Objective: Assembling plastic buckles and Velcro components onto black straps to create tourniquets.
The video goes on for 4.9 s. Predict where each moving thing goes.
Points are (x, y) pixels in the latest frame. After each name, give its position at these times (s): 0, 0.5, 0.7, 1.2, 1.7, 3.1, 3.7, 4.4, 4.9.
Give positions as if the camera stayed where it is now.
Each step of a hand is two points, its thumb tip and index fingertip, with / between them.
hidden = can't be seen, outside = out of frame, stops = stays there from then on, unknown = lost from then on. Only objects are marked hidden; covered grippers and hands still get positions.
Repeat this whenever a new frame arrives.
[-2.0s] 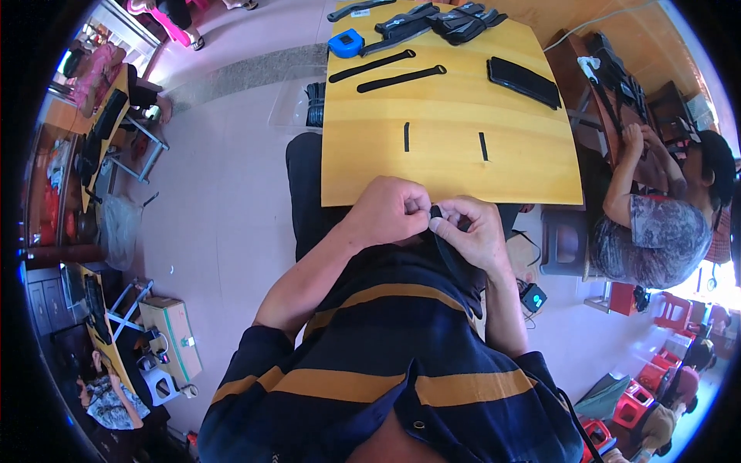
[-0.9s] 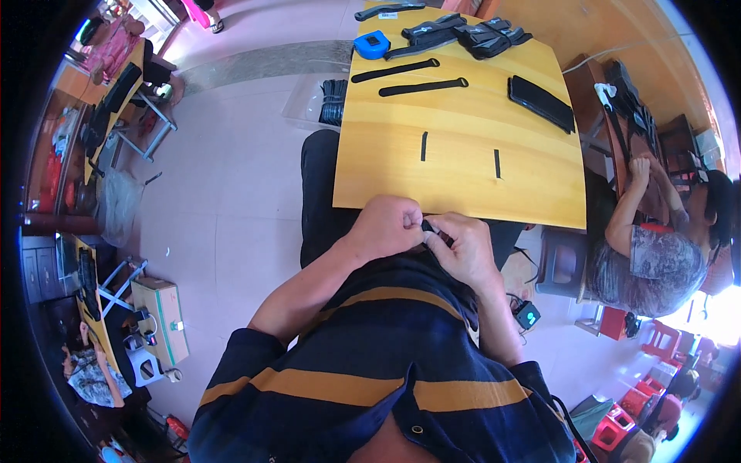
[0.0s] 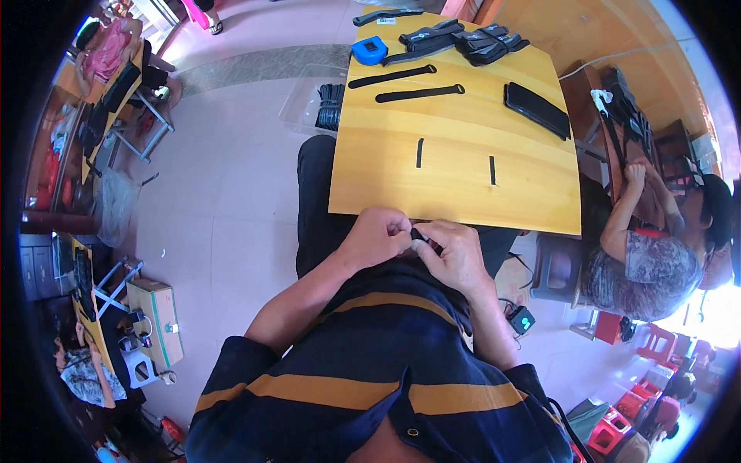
bunch of black Velcro straps with logo: (423, 238) (421, 244) (419, 246) (422, 241) (420, 242) (441, 233) (568, 244) (465, 261) (471, 259)
black Velcro strap with buckle: hidden hidden hidden hidden hidden hidden (219, 121) (606, 148) (528, 150)
left hand: (404, 239)/(405, 242) (404, 244)/(402, 247) (407, 241)/(404, 244) (404, 239)/(405, 241) (410, 235)/(405, 243) (418, 232)/(416, 236) (175, 151)/(175, 160) (601, 135)/(594, 142) (490, 128)/(482, 133)
right hand: (419, 246)/(416, 232) (415, 250)/(417, 238) (414, 253)/(414, 239) (417, 247)/(418, 232) (418, 250)/(417, 232) (461, 222)/(448, 249) (602, 275)/(588, 287) (527, 253)/(510, 270) (527, 253)/(512, 268)

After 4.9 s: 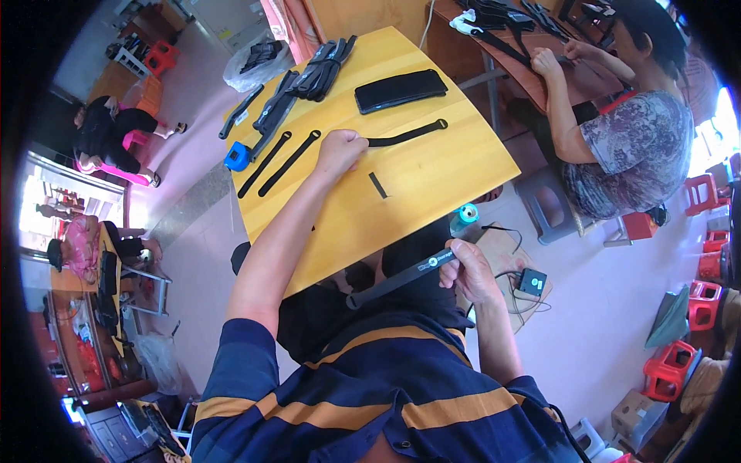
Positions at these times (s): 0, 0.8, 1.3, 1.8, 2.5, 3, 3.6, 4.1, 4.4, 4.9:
bunch of black Velcro straps with logo: (402, 278) (364, 282) (362, 266) (375, 273) (375, 284) (374, 284) (379, 294) stops
left hand: (365, 143)/(361, 154) (373, 246)/(373, 231) (373, 279)/(376, 270) (356, 285)/(355, 282) (357, 289)/(355, 291) (361, 288)/(358, 290) (362, 281)/(364, 288) stops
right hand: (457, 238)/(453, 260) (409, 239)/(413, 264) (371, 264)/(366, 240) (368, 281)/(361, 259) (368, 295)/(363, 276) (369, 294)/(363, 277) (369, 291)/(361, 274) (366, 290)/(359, 272) stops

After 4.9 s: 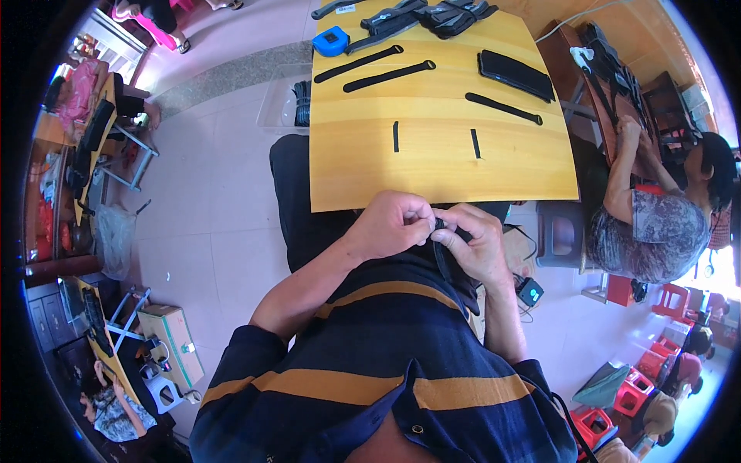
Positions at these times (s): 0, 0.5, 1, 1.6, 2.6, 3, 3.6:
bunch of black Velcro straps with logo: (442, 247) (441, 246) (441, 246) (439, 243) (428, 239) stops
left hand: (431, 226)/(429, 233) (425, 225)/(424, 233) (428, 224)/(426, 233) (424, 224)/(420, 226) (413, 223)/(414, 227) (415, 225)/(419, 230) (420, 228)/(421, 235)

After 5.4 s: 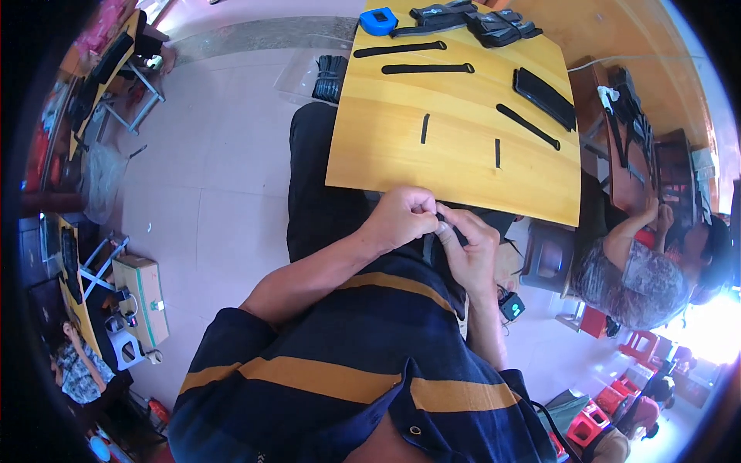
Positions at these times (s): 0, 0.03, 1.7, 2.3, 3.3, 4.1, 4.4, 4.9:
bunch of black Velcro straps with logo: (432, 237) (432, 238) (438, 208) (455, 205) (527, 261) (504, 273) (515, 268) (532, 268)
black Velcro strap with buckle: hidden hidden hidden hidden (450, 295) (566, 173) (546, 169) (549, 168)
left hand: (436, 226)/(427, 228) (435, 225)/(426, 227) (438, 212)/(429, 219) (457, 209)/(447, 221) (448, 325)/(414, 312) (572, 173)/(559, 180) (530, 160)/(513, 166) (524, 175)/(512, 172)
right hand: (438, 227)/(440, 209) (438, 225)/(440, 208) (444, 204)/(438, 194) (462, 204)/(452, 194) (558, 260)/(558, 258) (540, 266)/(533, 255) (551, 266)/(542, 253) (568, 260)/(558, 244)

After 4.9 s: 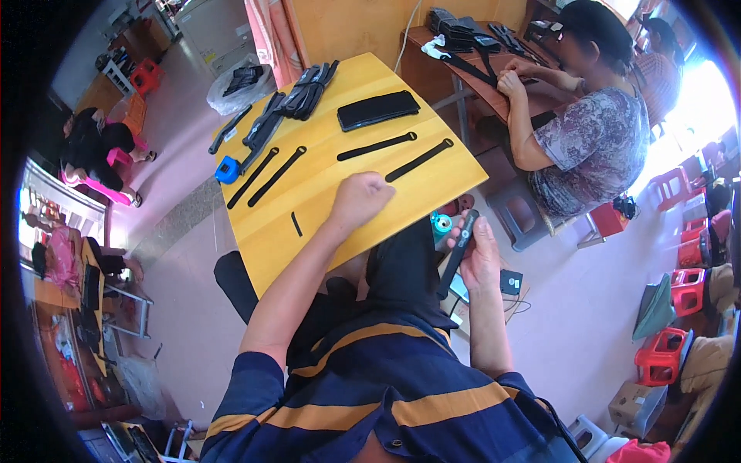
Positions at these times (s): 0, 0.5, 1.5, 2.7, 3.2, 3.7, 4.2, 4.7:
bunch of black Velcro straps with logo: (457, 252) (429, 266) (372, 255) (365, 272) (369, 269) (360, 276) stops
left hand: (391, 191)/(383, 196) (419, 258)/(414, 256) (359, 255)/(357, 258) (353, 278)/(353, 281) (356, 275)/(356, 274) (347, 282)/(351, 283) (347, 274)/(349, 276) (353, 273)/(351, 275)
right hand: (484, 218)/(466, 213) (433, 249)/(429, 237) (369, 252)/(371, 242) (360, 279)/(358, 266) (360, 276)/(359, 261) (354, 285)/(352, 268) (353, 275)/(352, 260) (362, 273)/(359, 260)

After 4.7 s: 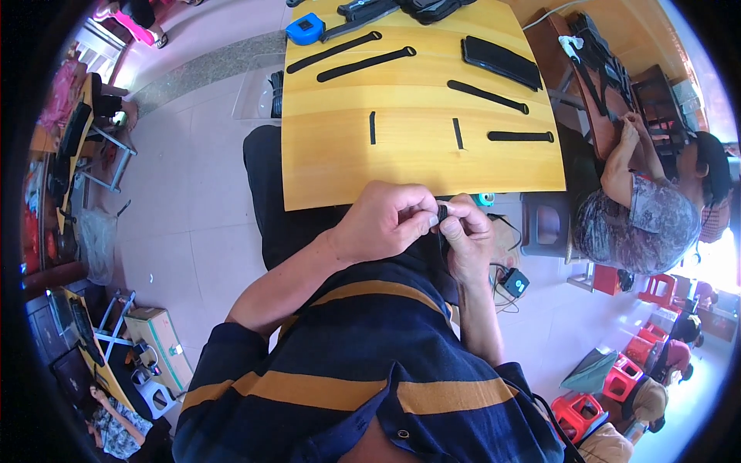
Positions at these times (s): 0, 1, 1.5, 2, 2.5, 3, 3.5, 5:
bunch of black Velcro straps with logo: (441, 222) (433, 218) (432, 222) (425, 223) (421, 226) (422, 231) (418, 220) (462, 212)
left hand: (430, 221)/(427, 222) (419, 219)/(416, 222) (415, 225)/(410, 228) (402, 224)/(402, 228) (400, 226)/(392, 232) (401, 236)/(387, 241) (404, 226)/(392, 232) (452, 272)/(439, 276)
right hand: (439, 224)/(440, 208) (428, 224)/(435, 209) (423, 228)/(428, 211) (412, 234)/(419, 213) (409, 238)/(417, 215) (409, 243)/(415, 220) (416, 221)/(415, 207) (485, 169)/(466, 169)

